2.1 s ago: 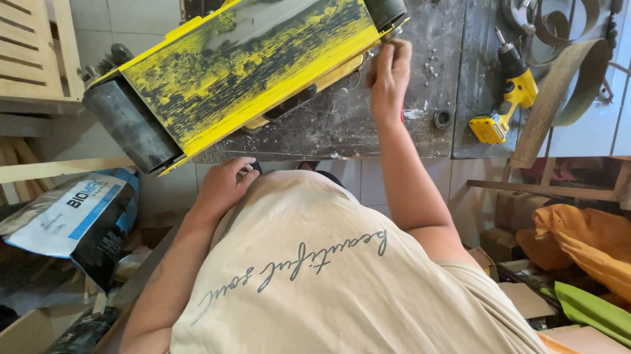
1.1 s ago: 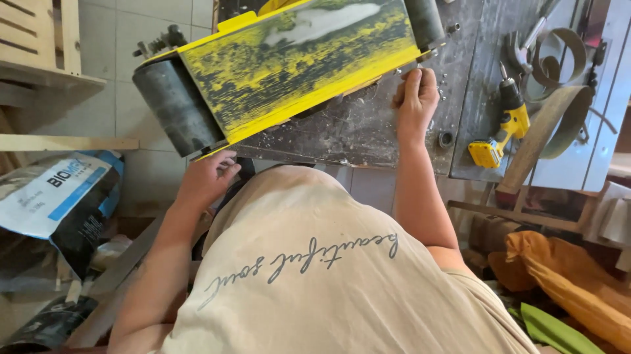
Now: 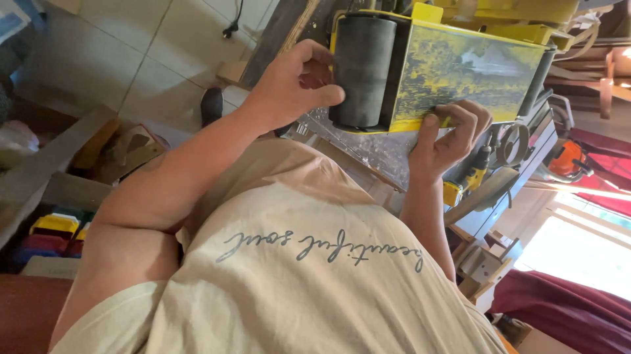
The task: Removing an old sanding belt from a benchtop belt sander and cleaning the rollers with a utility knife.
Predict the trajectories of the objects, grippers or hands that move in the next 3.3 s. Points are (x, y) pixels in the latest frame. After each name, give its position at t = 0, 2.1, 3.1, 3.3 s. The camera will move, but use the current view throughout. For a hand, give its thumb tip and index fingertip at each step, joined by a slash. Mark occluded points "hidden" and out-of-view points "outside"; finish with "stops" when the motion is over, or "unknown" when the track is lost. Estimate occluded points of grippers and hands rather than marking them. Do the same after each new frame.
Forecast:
right hand: (436, 115)/(438, 111) (454, 119)/(446, 116) stops

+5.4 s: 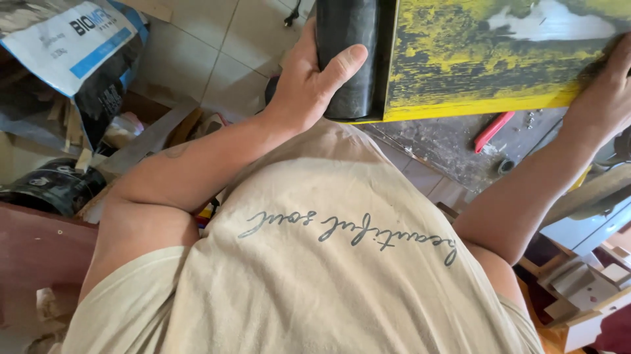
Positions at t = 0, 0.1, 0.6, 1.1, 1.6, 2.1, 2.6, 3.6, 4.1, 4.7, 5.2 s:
large black sander roller: (348, 57) (348, 57) (346, 56) (353, 50) (358, 40) (361, 54) (364, 51) (364, 51) (364, 51) (364, 51) (380, 16)
left hand: (355, 52)/(349, 23) (356, 52)/(351, 19) (354, 48)/(354, 23) (361, 14)/outside (376, 18)/outside (343, 17)/outside (352, 5)/outside outside outside outside outside
right hand: outside/(613, 48) (630, 39)/(613, 48) outside outside/(605, 49) outside outside outside outside/(513, 11) (440, 21)/(447, 56) (354, 2)/(403, 39) outside/(423, 7)

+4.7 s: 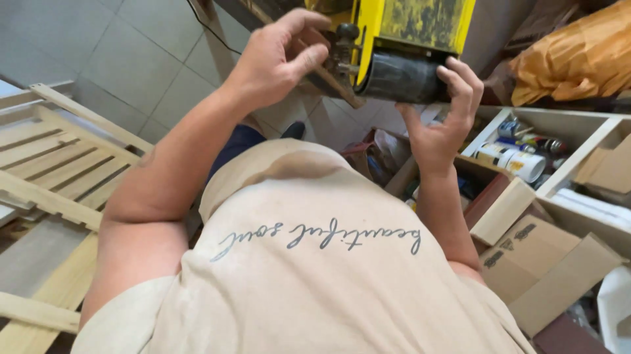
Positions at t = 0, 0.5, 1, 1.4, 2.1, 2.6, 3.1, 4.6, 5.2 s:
large black sander roller: (406, 77) (402, 67) (398, 64) (396, 61) (400, 70) (399, 70) (396, 74) (405, 62) (397, 61)
black adjustment knob: (346, 32) (343, 30) (348, 25) (347, 27) (341, 23) (343, 20) (336, 22) (344, 21) (342, 22)
left hand: (325, 46)/(330, 24) (344, 28)/(350, 19) (352, 19)/(336, 17) (356, 24)/(354, 29) (350, 17)/(343, 27) (351, 20)/(337, 29) (347, 20)/(318, 24) (350, 16)/(344, 31) (358, 23)/(313, 23)
right hand: (401, 95)/(442, 68) (359, 80)/(436, 58) (337, 67)/(402, 36) (337, 64)/(402, 33) (343, 74)/(435, 81) (345, 72)/(440, 81) (343, 84)/(444, 86) (332, 68)/(445, 53) (331, 67)/(435, 37)

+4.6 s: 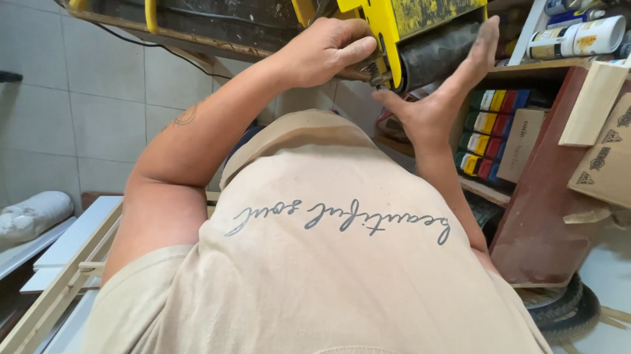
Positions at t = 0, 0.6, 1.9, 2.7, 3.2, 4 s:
left hand: (375, 44)/(369, 52) (381, 43)/(339, 62) (388, 45)/(353, 62) (384, 48)/(346, 69) (385, 40)/(354, 63) (280, 62)/(294, 99)
right hand: (376, 94)/(486, 34) (375, 92)/(468, 23) (373, 93)/(466, 22) (373, 94)/(464, 25) (374, 93)/(467, 21) (384, 53)/(383, 51)

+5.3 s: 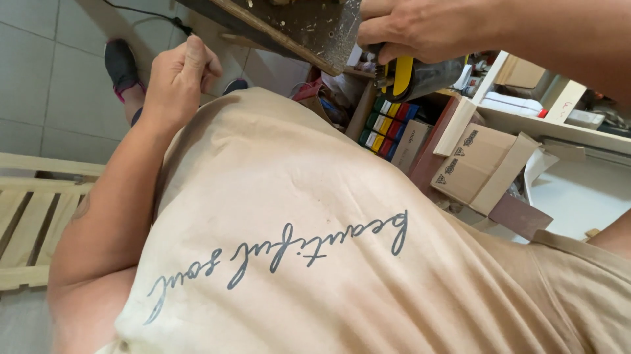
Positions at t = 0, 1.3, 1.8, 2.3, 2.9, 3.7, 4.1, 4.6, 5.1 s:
black adjustment knob: (373, 39) (388, 36) (351, 31) (364, 27) (374, 25) hidden hidden hidden (393, 12)
left hand: (196, 38)/(218, 81) (214, 45)/(218, 83) (371, 28)/(319, 42) (389, 40)/(338, 38) (393, 37)/(352, 47) outside outside outside outside

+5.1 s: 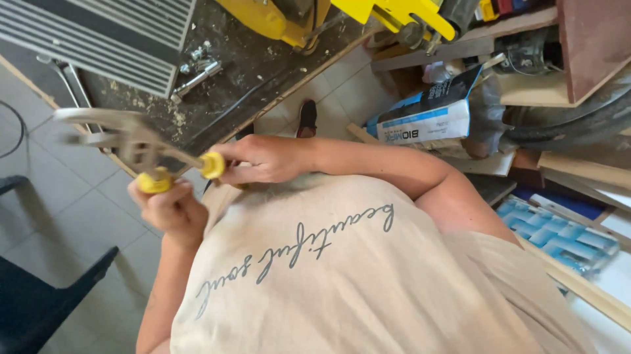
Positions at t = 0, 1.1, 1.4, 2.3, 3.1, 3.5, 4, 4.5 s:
yellow-handled groove-joint pliers: (158, 152) (394, 105) (393, 104) (374, 91) (374, 108) (378, 104) (382, 104) (383, 101)
left hand: (181, 180)/(178, 183) (367, 140)/(377, 144) (370, 140)/(379, 143) (363, 139)/(362, 117) (367, 172)/(364, 149) (381, 166)/(371, 150) (382, 167)/(371, 145) (377, 163)/(367, 144)
right hand: (224, 183)/(204, 167) (394, 162)/(380, 162) (386, 161)/(373, 159) (349, 131)/(356, 137) (353, 151)/(362, 167) (362, 150)/(371, 167) stops

